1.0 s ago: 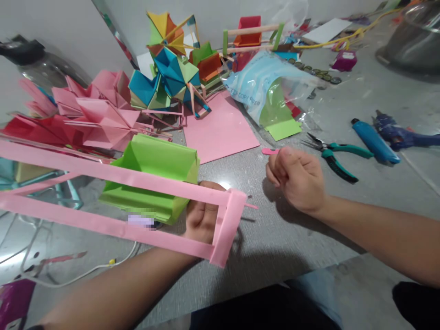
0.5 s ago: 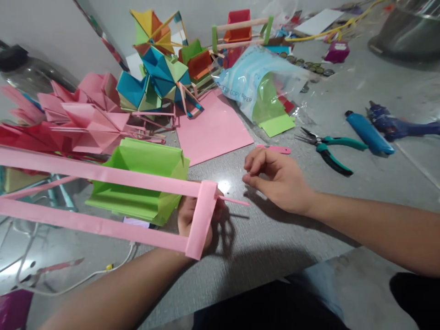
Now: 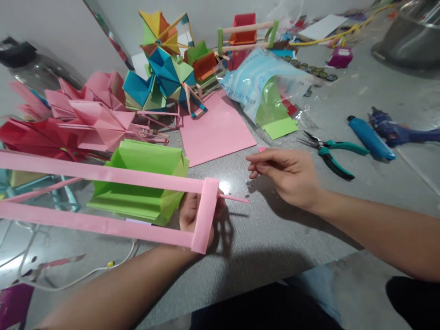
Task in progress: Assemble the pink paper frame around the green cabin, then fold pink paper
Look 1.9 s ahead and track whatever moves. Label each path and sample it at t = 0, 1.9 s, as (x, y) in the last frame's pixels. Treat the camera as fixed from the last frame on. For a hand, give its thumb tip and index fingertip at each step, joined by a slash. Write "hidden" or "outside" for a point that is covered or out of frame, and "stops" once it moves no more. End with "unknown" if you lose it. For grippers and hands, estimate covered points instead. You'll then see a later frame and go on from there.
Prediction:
right hand: (251, 166)/(246, 163) (287, 206)/(282, 176)

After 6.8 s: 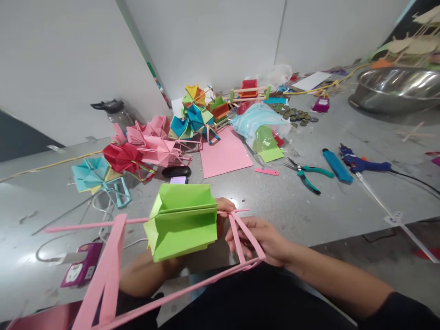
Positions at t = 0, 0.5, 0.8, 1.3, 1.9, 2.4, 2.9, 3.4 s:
pink paper frame with green folded cabin: (177, 229) (181, 232) (199, 207) (215, 220) (220, 219) (224, 216) (225, 216) (229, 217)
right hand: (232, 235)/(228, 242) (227, 224)/(232, 223) (228, 193)/(237, 194) (233, 183)/(234, 187) (240, 181)/(238, 170) (246, 175)/(248, 166) (249, 200)/(260, 207) (234, 255)/(235, 248)

